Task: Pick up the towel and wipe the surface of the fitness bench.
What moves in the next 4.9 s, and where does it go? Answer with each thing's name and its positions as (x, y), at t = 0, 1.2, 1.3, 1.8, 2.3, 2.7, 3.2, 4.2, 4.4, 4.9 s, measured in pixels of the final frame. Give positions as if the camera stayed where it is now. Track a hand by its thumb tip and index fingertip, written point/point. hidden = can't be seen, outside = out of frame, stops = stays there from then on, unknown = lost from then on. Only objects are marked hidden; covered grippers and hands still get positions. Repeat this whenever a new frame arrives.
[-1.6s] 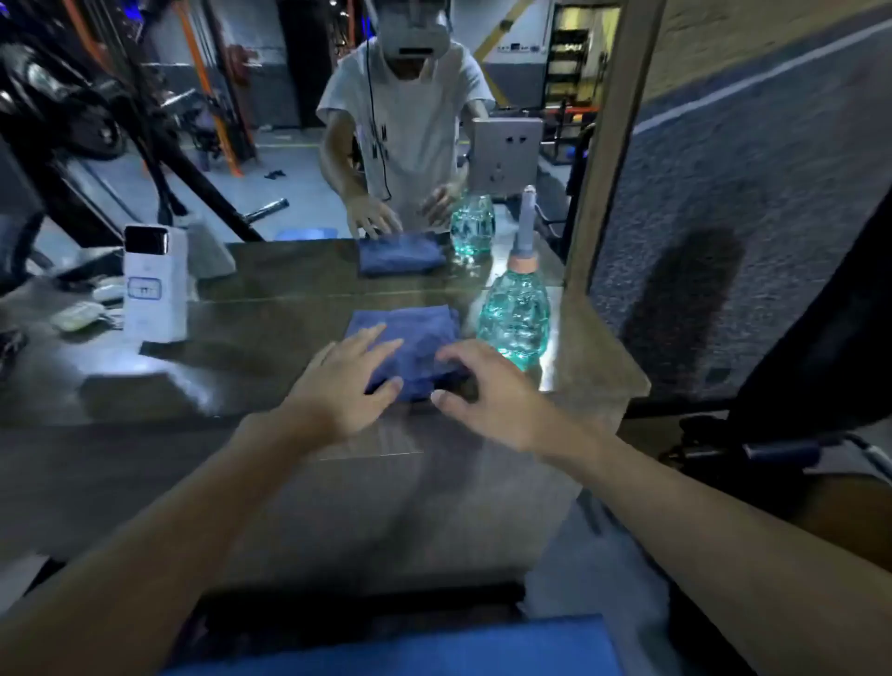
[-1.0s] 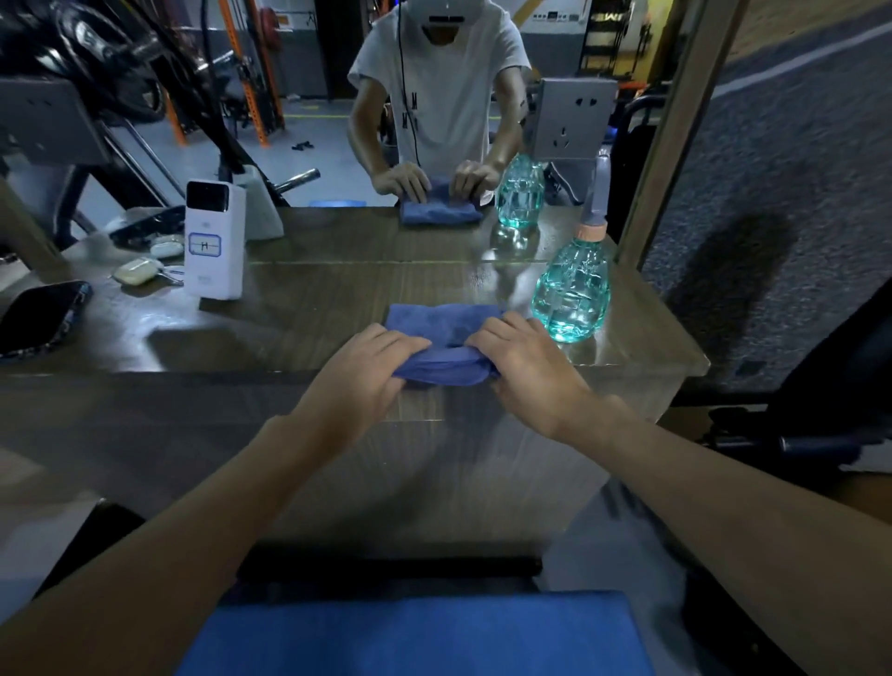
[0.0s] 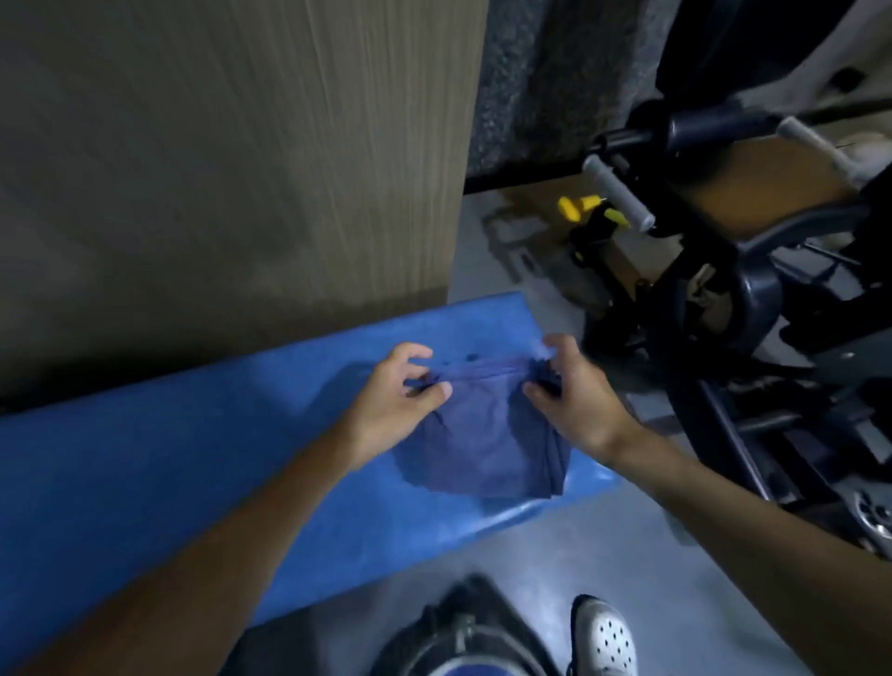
folded purple-blue towel: (491, 428) (540, 459) (538, 480) (535, 392) (535, 387) (522, 426) (520, 357) (500, 328) (501, 325) (469, 494)
left hand: (448, 395)/(435, 364) (460, 462)/(461, 405) (459, 462)/(461, 404) (470, 485)/(453, 400) (448, 471)/(442, 412) (440, 469)/(438, 411) (424, 470)/(422, 407) (405, 465)/(407, 403) (404, 471)/(407, 407) (395, 454)/(403, 403)
right hand: (523, 389)/(533, 351) (499, 484)/(503, 414) (491, 507)/(491, 441) (496, 406)/(511, 359) (497, 388)/(511, 345) (478, 447)/(484, 387) (484, 359)/(497, 322) (465, 329)/(482, 296) (461, 327)/(484, 293) (434, 518)/(415, 457)

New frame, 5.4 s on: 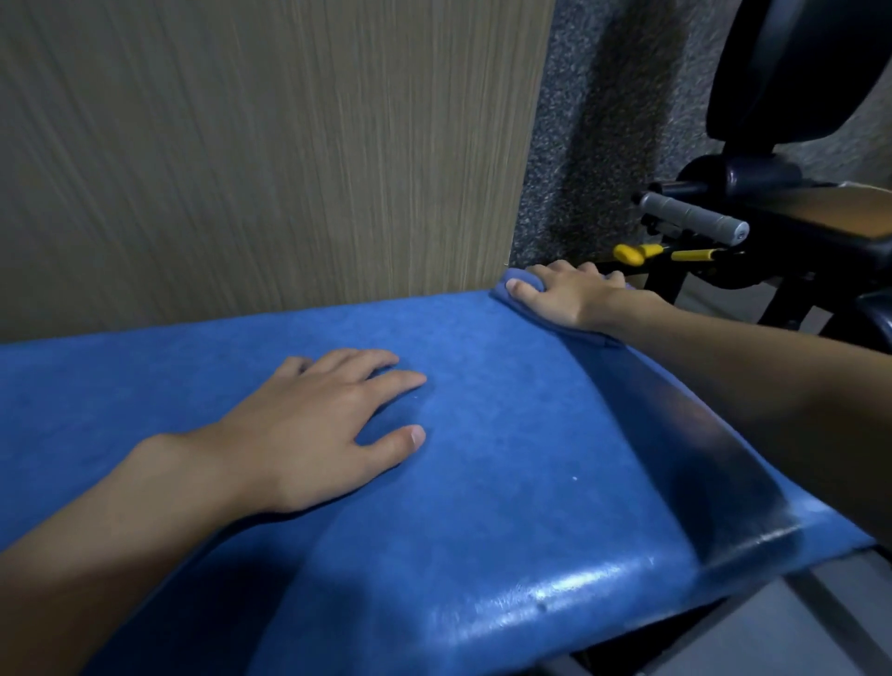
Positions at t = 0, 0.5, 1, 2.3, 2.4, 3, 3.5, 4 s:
folded purple-blue towel: (555, 302) (532, 495) (570, 489) (532, 511) (509, 466) (366, 327) (502, 547) (382, 372)
left hand: (419, 427)/(430, 366) (376, 402)/(395, 367) (639, 590)/(652, 463) (614, 600)/(649, 489) (576, 538)/(606, 447) (436, 331)/(430, 301) (599, 638)/(620, 525) (442, 369)/(444, 333)
right hand: (508, 281)/(527, 268) (464, 564)/(419, 446) (620, 378)/(567, 369) (596, 370)/(563, 355) (579, 348)/(544, 343) (566, 389)/(542, 351) (566, 394)/(544, 356) (539, 391)/(512, 355)

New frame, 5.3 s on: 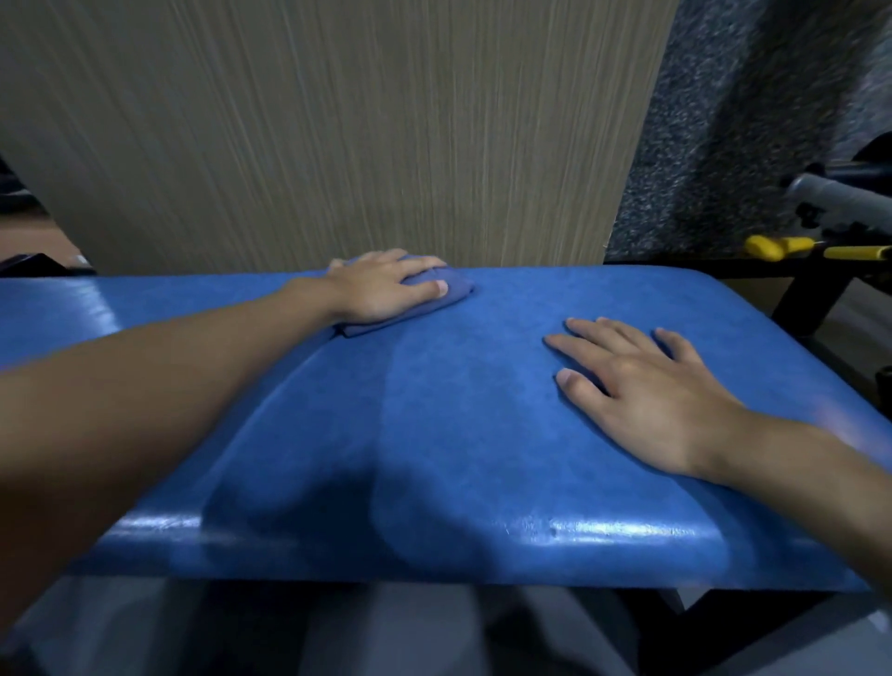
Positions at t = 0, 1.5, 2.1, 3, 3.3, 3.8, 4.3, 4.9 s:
folded purple-blue towel: (397, 295) (373, 332) (371, 362) (337, 454) (338, 329) (310, 376) (304, 340) (252, 403)
left hand: (446, 284)/(446, 266) (428, 340)/(448, 308) (408, 374)/(439, 330) (380, 517)/(445, 434) (373, 333)/(400, 300) (353, 404)/(394, 348) (329, 350)/(366, 311) (271, 451)/(346, 382)
right hand: (564, 366)/(545, 330) (526, 379)/(524, 337) (479, 398)/(484, 352) (488, 377)/(483, 337) (461, 378)/(467, 342) (459, 378)/(466, 338) (410, 374)/(413, 341) (406, 377)/(412, 342)

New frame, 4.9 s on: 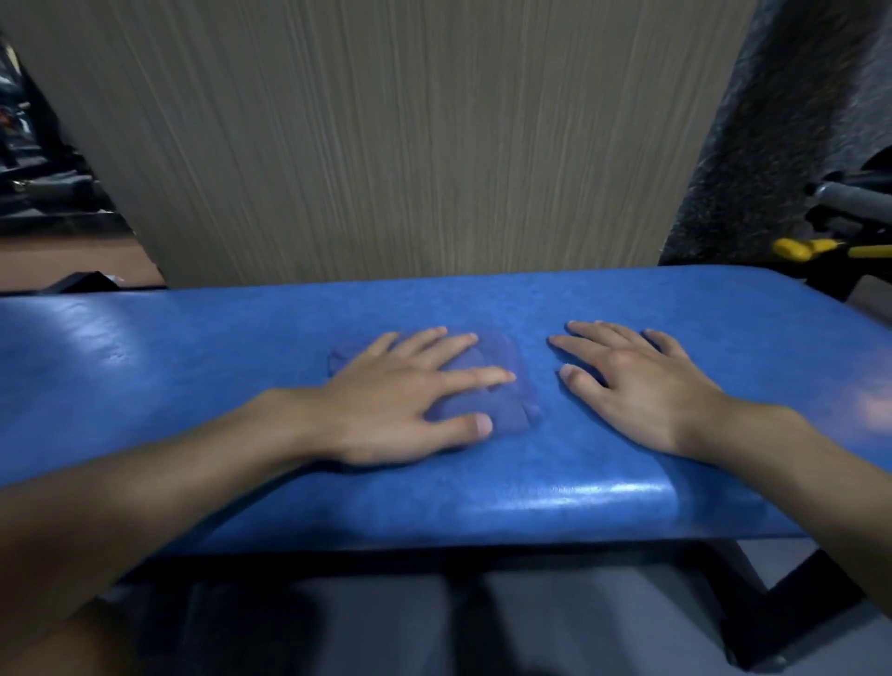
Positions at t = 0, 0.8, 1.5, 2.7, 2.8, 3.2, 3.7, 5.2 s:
folded purple-blue towel: (439, 389) (370, 302) (384, 372) (339, 335) (317, 304) (307, 360) (298, 344) (237, 360)
left hand: (484, 426)/(507, 369) (409, 296)/(410, 281) (418, 386)/(443, 344) (366, 341)/(393, 309) (350, 301)/(361, 282) (341, 385)/(377, 341) (326, 352)/(354, 317) (269, 376)/(310, 336)
right hand: (563, 363)/(548, 334) (539, 362)/(525, 332) (491, 360)/(482, 330) (458, 362)/(449, 341) (458, 367)/(449, 341) (459, 365)/(448, 340) (428, 368)/(422, 340) (386, 363)/(386, 334)

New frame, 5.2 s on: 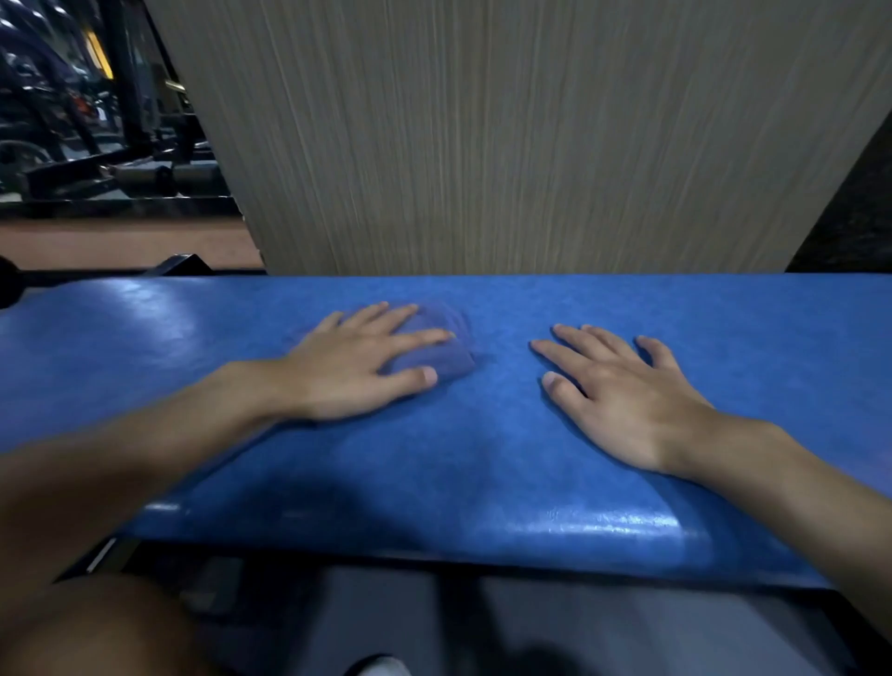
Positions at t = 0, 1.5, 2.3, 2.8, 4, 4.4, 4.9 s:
folded purple-blue towel: (390, 354) (352, 363) (308, 434) (276, 297) (251, 292) (201, 414) (214, 352)
left hand: (433, 374)/(453, 332) (383, 377)/(408, 334) (319, 494)/(390, 421) (300, 296)/(317, 273) (274, 292)/(292, 271) (205, 452)/(271, 393) (253, 353)/(283, 316)
right hand: (549, 367)/(533, 334) (472, 361)/(464, 330) (470, 364)/(458, 334) (422, 352)/(420, 327) (362, 360)/(365, 325) (367, 368)/(367, 335) (330, 369)/(337, 332)

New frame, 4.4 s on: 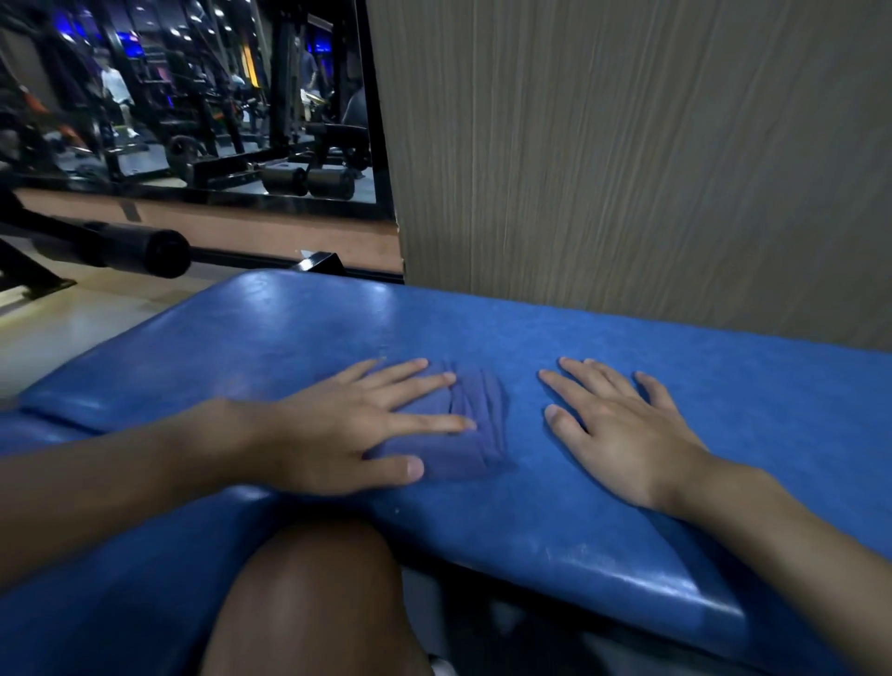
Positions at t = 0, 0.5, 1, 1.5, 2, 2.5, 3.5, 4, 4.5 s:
folded purple-blue towel: (414, 422) (396, 358) (381, 325) (382, 393) (347, 306) (352, 396) (307, 394) (293, 290) (255, 389)
left hand: (421, 460)/(469, 413) (436, 367)/(454, 333) (421, 328)/(432, 311) (411, 406)/(438, 361) (388, 305)/(391, 292) (375, 411)/(407, 370) (333, 412)/(364, 369) (326, 274)/(322, 265) (281, 405)/(319, 365)
right hand: (550, 402)/(539, 366) (513, 396)/(509, 358) (511, 396)/(508, 356) (480, 373)/(479, 338) (465, 378)/(474, 342) (465, 360)/(451, 332) (439, 359)/(426, 336) (392, 359)/(395, 326) (392, 360)/(396, 333)

